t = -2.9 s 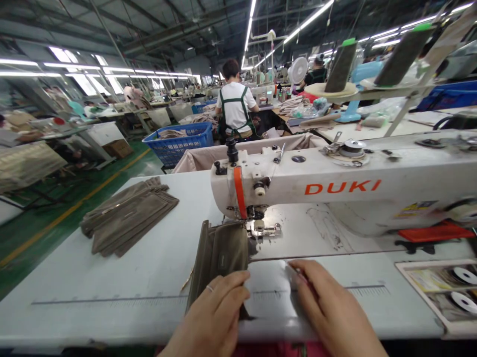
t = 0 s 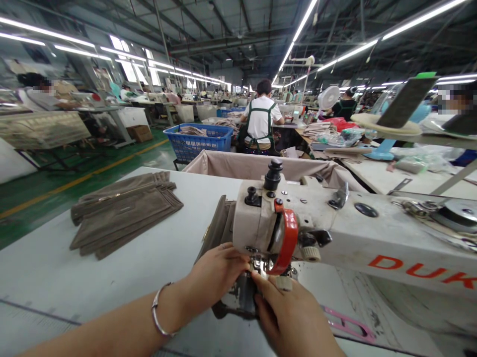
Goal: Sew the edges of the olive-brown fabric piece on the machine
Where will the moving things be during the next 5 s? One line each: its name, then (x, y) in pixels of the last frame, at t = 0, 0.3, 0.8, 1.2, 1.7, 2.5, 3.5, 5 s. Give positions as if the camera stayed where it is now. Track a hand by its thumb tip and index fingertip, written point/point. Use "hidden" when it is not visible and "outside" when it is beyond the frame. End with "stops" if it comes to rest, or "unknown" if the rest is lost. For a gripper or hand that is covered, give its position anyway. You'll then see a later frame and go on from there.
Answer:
olive-brown fabric piece: (226, 253) (226, 251) (201, 292) (202, 300) (205, 298) (213, 263) (211, 261) (215, 253)
left hand: (247, 266)/(253, 271) (247, 260)/(249, 267) (245, 310)/(250, 288) outside/(249, 301) (237, 344)/(255, 324) (244, 289)/(257, 279) (247, 289)/(254, 285) (248, 270)/(253, 273)
right hand: (265, 297)/(251, 277) (263, 296)/(252, 279) (268, 302)/(251, 285) (271, 312)/(252, 303) (268, 320)/(247, 314) (272, 303)/(252, 279) (265, 295)/(255, 289) (266, 277)/(255, 275)

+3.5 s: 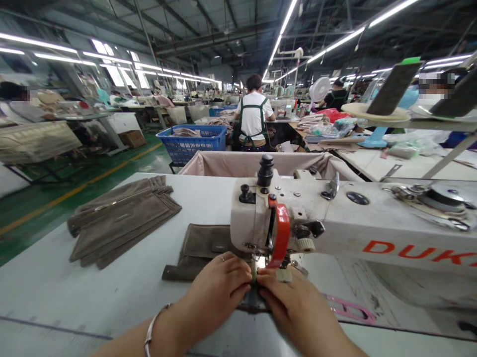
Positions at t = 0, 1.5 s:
left hand: (250, 285)/(256, 281) (250, 267)/(255, 269)
right hand: (268, 289)/(257, 285) (268, 271)/(257, 270)

